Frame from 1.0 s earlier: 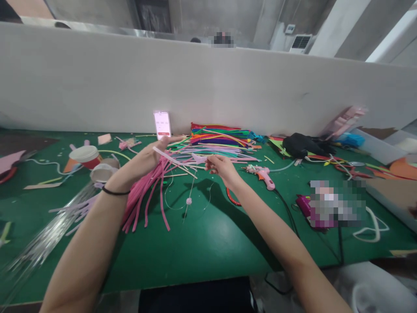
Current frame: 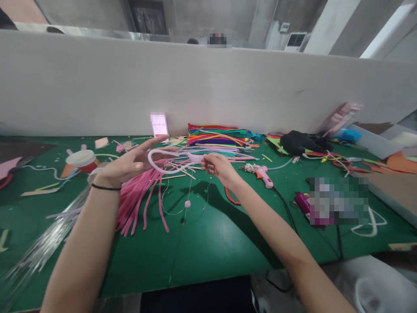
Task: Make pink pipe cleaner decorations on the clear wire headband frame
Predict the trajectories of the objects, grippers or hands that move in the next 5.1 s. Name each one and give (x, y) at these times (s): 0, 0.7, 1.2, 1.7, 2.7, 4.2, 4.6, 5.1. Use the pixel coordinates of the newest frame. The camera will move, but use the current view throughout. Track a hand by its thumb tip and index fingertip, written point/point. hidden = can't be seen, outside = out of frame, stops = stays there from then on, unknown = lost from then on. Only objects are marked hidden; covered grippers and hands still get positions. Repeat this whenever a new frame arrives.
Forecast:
clear wire headband frame with pink decorations: (189, 191) (193, 193) (196, 193) (183, 172) (182, 134) (197, 142) (188, 125) (183, 121)
long pale pink pipe cleaner: (152, 162) (165, 179) (169, 171) (152, 142) (211, 121) (231, 157) (218, 164) (219, 167)
left hand: (150, 165)/(169, 138) (171, 157)/(182, 153) (164, 157)/(163, 164) (138, 135)/(139, 139) (186, 150)/(193, 147) (192, 153)/(190, 159) (189, 150)/(187, 157) (188, 153)/(189, 160)
right hand: (203, 154)/(203, 161) (202, 156)/(202, 163) (204, 155)/(203, 159) (206, 151)/(205, 156) (196, 158)/(196, 161) (196, 163)/(197, 151) (196, 159)/(195, 151) (198, 160)/(198, 155)

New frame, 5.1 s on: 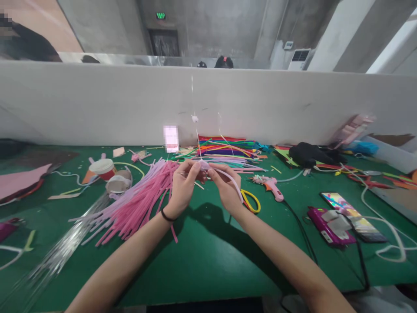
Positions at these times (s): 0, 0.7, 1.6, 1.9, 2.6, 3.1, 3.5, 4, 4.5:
clear wire headband frame with pink decorations: (197, 135) (192, 138) (187, 137) (189, 136) (187, 139) (189, 130) (190, 130) (185, 135) (190, 176)
long pale pink pipe cleaner: (229, 177) (230, 175) (224, 193) (228, 190) (223, 185) (207, 213) (189, 210) (174, 178) (175, 157)
left hand: (200, 164)/(200, 170) (202, 164)/(201, 168) (200, 162)/(198, 165) (201, 163)/(199, 167) (199, 161)/(200, 163) (203, 165)/(204, 163) (206, 166)/(206, 171) (207, 167)/(208, 170) (198, 175)/(199, 177)
right hand: (209, 171)/(209, 165) (216, 168)/(213, 168) (208, 176)/(205, 173) (210, 172)/(205, 171) (206, 169)/(207, 169) (207, 171)/(205, 168) (208, 170)/(207, 168) (209, 167)/(209, 169) (240, 200)/(241, 196)

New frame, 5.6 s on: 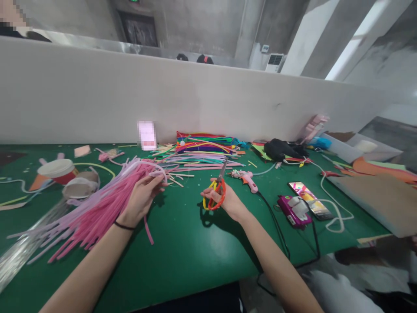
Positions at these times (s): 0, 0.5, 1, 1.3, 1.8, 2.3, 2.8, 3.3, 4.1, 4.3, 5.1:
clear wire headband frame with pink decorations: (156, 176) (166, 181) (173, 182) (178, 183) (181, 182) (182, 179) (182, 178) (181, 179) (179, 178) (173, 176) (104, 134)
long pale pink pipe cleaner: (154, 164) (164, 152) (180, 164) (186, 154) (193, 154) (194, 151) (198, 150) (201, 149) (206, 162) hidden hidden
scissors with red and yellow handles: (216, 190) (220, 189) (205, 197) (203, 198) (202, 200) (201, 200) (201, 202) (200, 204) (204, 202) (210, 197) (211, 192)
left hand: (165, 178)/(164, 177) (165, 177)/(168, 178) (171, 179)/(176, 179) (175, 181)/(181, 182) (179, 186)/(185, 181) (184, 186)/(186, 178) (184, 185)/(187, 179) (184, 186)/(187, 179) (184, 188)/(184, 177) (177, 183)/(179, 177) (99, 139)/(88, 134)
right hand: (210, 190)/(212, 181) (208, 197)/(212, 178) (196, 202)/(206, 187) (196, 203)/(204, 187) (191, 208)/(201, 189) (191, 207)/(200, 189) (191, 208)/(198, 193) (192, 206)/(197, 199) (197, 201)/(205, 200) (203, 195)/(210, 193) (216, 197)/(214, 190)

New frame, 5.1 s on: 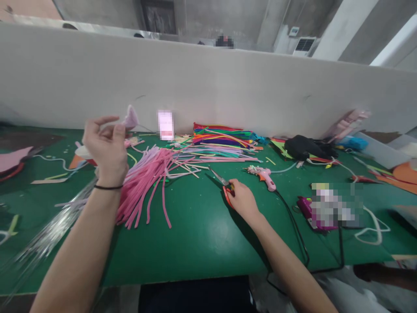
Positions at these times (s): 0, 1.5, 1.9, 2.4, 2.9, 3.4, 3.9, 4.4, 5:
clear wire headband frame with pink decorations: (131, 119) (197, 151) (198, 130) (202, 148) (200, 152) (199, 157) (199, 152) (200, 152) (206, 144)
left hand: (127, 124)/(117, 118) (193, 141)/(192, 138) (182, 127)/(182, 132) (179, 130)/(176, 140) (178, 131)/(174, 140) (180, 133)/(175, 141) (178, 134)/(174, 139) (180, 134)/(177, 139) (194, 149)/(197, 148)
right hand: (230, 190)/(229, 183) (208, 130)/(208, 138) (212, 129)/(211, 134) (205, 141)/(203, 142) (203, 143)/(200, 143) (202, 149)/(201, 150) (201, 146)/(200, 147) (203, 144)/(203, 147) (209, 130)/(211, 136)

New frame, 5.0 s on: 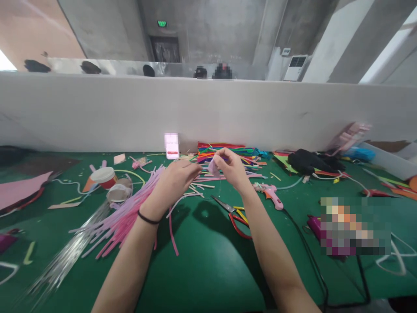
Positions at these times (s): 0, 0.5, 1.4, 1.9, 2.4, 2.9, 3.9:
clear wire headband frame with pink decorations: (211, 169) (173, 149) (188, 200) (206, 214) (205, 225) stops
short pale pink pipe cleaner: hidden (186, 184) (216, 204) (238, 203) (236, 177) (221, 213) (224, 213)
left hand: (200, 174)/(203, 172) (172, 162)/(175, 162) (199, 182)/(196, 187) (215, 197)/(210, 206) (205, 200)/(201, 210) (205, 206)/(205, 205) (200, 206)/(200, 204)
right hand: (214, 157)/(216, 161) (190, 190)/(189, 190) (206, 185)/(204, 186) (232, 186)/(231, 183) (226, 191)/(225, 193) (215, 205)/(213, 206) (213, 206)/(212, 206)

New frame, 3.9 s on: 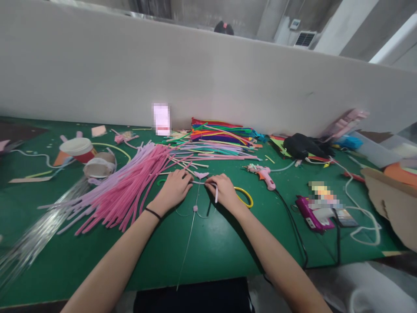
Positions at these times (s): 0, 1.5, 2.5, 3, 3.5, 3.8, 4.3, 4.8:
clear wire headband frame with pink decorations: (196, 203) (192, 213) (188, 213) (188, 213) (185, 212) (185, 212) (191, 213) (191, 215)
short pale pink pipe cleaner: (216, 192) (207, 199) (205, 198) (208, 198) (208, 197) (207, 198) (207, 200) (210, 200)

